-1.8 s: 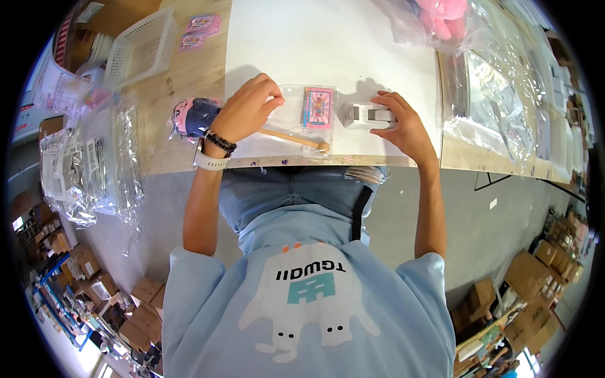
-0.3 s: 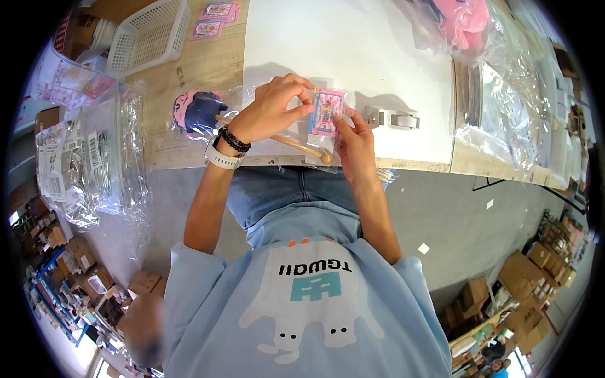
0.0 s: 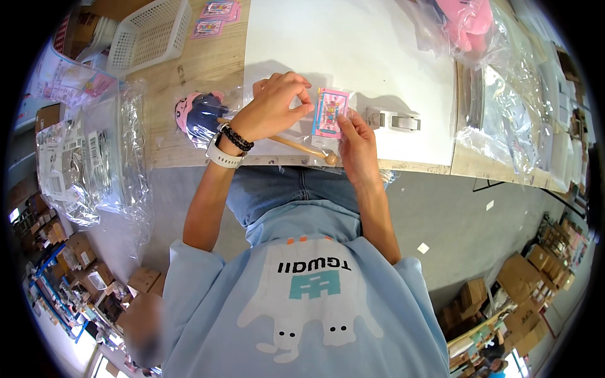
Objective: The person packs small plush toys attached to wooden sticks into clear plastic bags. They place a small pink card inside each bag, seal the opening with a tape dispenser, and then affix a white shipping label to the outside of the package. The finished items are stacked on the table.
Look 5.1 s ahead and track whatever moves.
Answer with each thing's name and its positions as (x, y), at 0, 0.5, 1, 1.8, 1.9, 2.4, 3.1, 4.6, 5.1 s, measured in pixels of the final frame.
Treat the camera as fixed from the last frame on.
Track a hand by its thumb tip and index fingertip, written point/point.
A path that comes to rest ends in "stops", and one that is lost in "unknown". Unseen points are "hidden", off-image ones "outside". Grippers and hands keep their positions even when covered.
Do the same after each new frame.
bagged navy plush on stick with pink card: (257, 130) (257, 129) (257, 131) (261, 130) (260, 130) (270, 130) (270, 131) (290, 143) (293, 142)
small white sealer: (393, 120) (393, 120) (393, 120) (393, 120) (393, 120) (390, 124) (386, 124) (429, 118) (432, 121)
left hand: (307, 107)/(301, 103) (307, 107)/(300, 104) (308, 115)/(306, 85) (339, 124)/(328, 117) (337, 124)/(329, 119) (359, 126)/(350, 123) (358, 124)/(345, 121) (369, 135)/(369, 129) (370, 127)/(372, 112)
right hand: (340, 114)/(332, 105) (337, 115)/(332, 112) (335, 114)/(331, 116) (346, 133)/(341, 133) (366, 140)/(370, 134) (392, 138)/(416, 98) (389, 137)/(396, 99) (423, 132)/(444, 111) (440, 117)/(464, 98)

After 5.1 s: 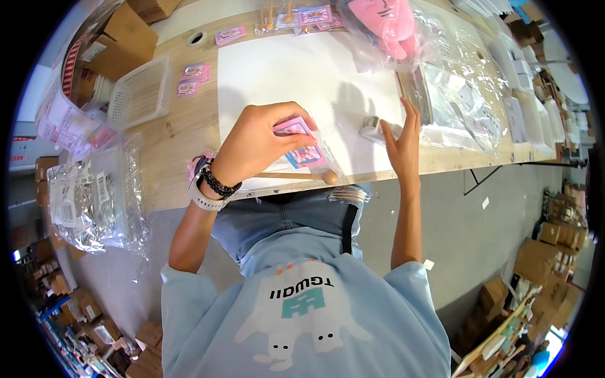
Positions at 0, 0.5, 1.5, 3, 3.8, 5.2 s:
bagged navy plush on stick with pink card: (263, 174) (260, 171) (253, 185) (261, 163) (279, 127) (279, 127)
large clear bag with white label: (457, 107) (457, 107) (457, 107) (457, 107) (460, 105) (280, 105)
left hand: (308, 142)/(308, 130) (310, 141)/(309, 130) (280, 155)/(276, 151) (252, 173)/(261, 153) (274, 143)/(251, 125) (203, 157)/(228, 126)
right hand: (386, 124)/(402, 100) (390, 137)/(395, 120) (334, 153)/(331, 149) (306, 181)/(300, 184) (454, 120)/(456, 116) (277, 190)/(255, 169)

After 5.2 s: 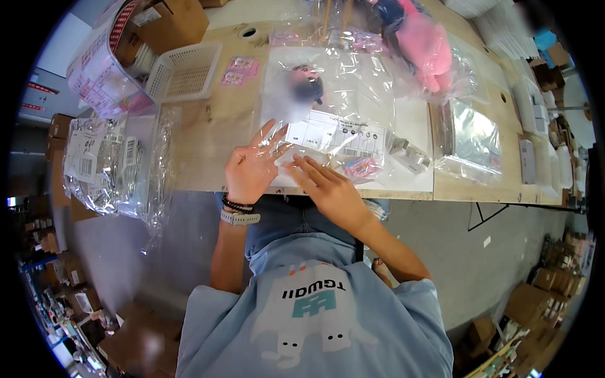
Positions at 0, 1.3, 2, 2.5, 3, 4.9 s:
large clear bag with white label: (329, 112) (329, 110) (337, 101) (339, 99) (345, 101) (333, 110)
left hand: (248, 143)/(275, 121) (281, 173)/(293, 156) (286, 146)/(284, 141) (276, 138)/(283, 131) (303, 158)/(316, 142) (305, 150)/(327, 129)
right hand: (311, 190)/(295, 166) (364, 171)/(356, 162) (373, 155)/(374, 150) (374, 149)/(380, 151) (379, 155)/(380, 147) (386, 182)/(373, 171)

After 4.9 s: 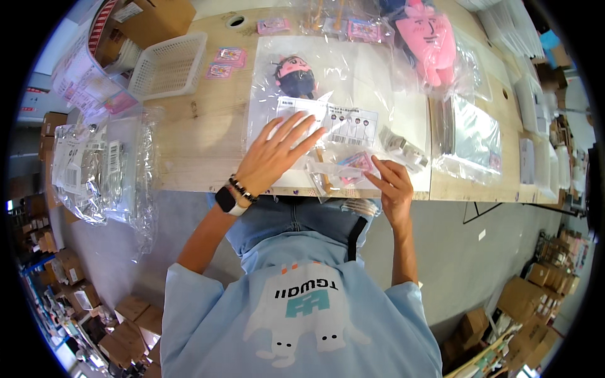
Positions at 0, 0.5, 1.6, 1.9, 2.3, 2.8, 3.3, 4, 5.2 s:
bagged navy plush on stick with pink card: (313, 132) (313, 132) (367, 173) (439, 211) (358, 192) (317, 114) (301, 98) (290, 106) (290, 106)
large clear bag with white label: (323, 109) (327, 61) (318, 41) (331, 72) (320, 82) (345, 111) (338, 115) (338, 117) (318, 114)
left hand: (294, 149)/(318, 128) (267, 73)/(283, 45) (262, 59)/(267, 30) (301, 94)/(315, 67) (311, 96)/(316, 74) (342, 151)/(360, 129) (332, 165)/(349, 146) (350, 197)/(357, 177) (322, 190)/(335, 169)
right hand: (380, 182)/(367, 171) (381, 159)/(399, 135) (358, 188)/(364, 171) (403, 248)/(421, 231) (351, 224)/(361, 199) (318, 153)/(322, 130) (300, 103)/(327, 80) (294, 126)/(318, 96) (369, 61)/(368, 49)

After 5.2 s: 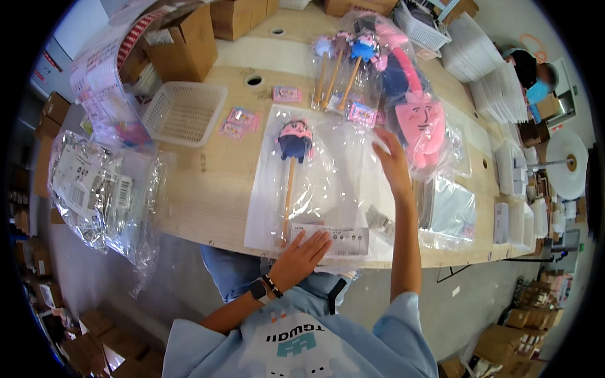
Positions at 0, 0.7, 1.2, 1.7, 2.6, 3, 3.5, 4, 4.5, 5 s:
large clear bag with white label: (321, 191) (331, 191) (331, 198) (344, 195) (339, 198) (329, 194) (329, 186) (323, 186) (320, 186) (318, 186)
bagged bright blue plush on stick with pink card: (355, 71) (377, 86) (408, 266) (342, 278) (344, 232) (334, 195) (334, 182) (335, 173) stops
left hand: (314, 258)/(329, 242) (323, 258)/(336, 242) (340, 236)/(348, 222) (336, 197)/(340, 186) (339, 251)/(355, 234) (340, 254)/(357, 240) (341, 256)/(355, 238) (332, 253)/(347, 239) unknown
right hand: (373, 149)/(374, 136) (396, 113)/(399, 99) (430, 312)/(446, 295) (367, 314)/(372, 300) (332, 249)/(345, 232) (322, 195)/(337, 170) (325, 221)/(334, 195) (379, 133)/(382, 123) (365, 99)/(366, 99) (360, 89)/(363, 82)

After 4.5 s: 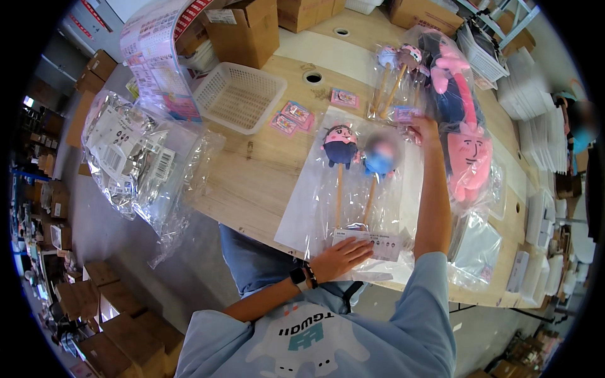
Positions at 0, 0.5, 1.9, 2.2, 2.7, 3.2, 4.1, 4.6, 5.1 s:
large clear bag with white label: (354, 194) (352, 194) (373, 218) (382, 216) (370, 203) (370, 203) (365, 193) (354, 194) (353, 194)
bagged brown plush on stick with pink card: (399, 81) (394, 79) (386, 299) (382, 276) (389, 207) (391, 213) (391, 177) (387, 183) (389, 184)
right hand: (410, 113)/(411, 113) (408, 102)/(411, 96) (384, 344)/(400, 330) (374, 313)/(390, 293) (386, 250)/(390, 240) (361, 225)/(377, 203) (376, 175)/(371, 147) (375, 206)/(373, 177) (372, 202)/(371, 173)

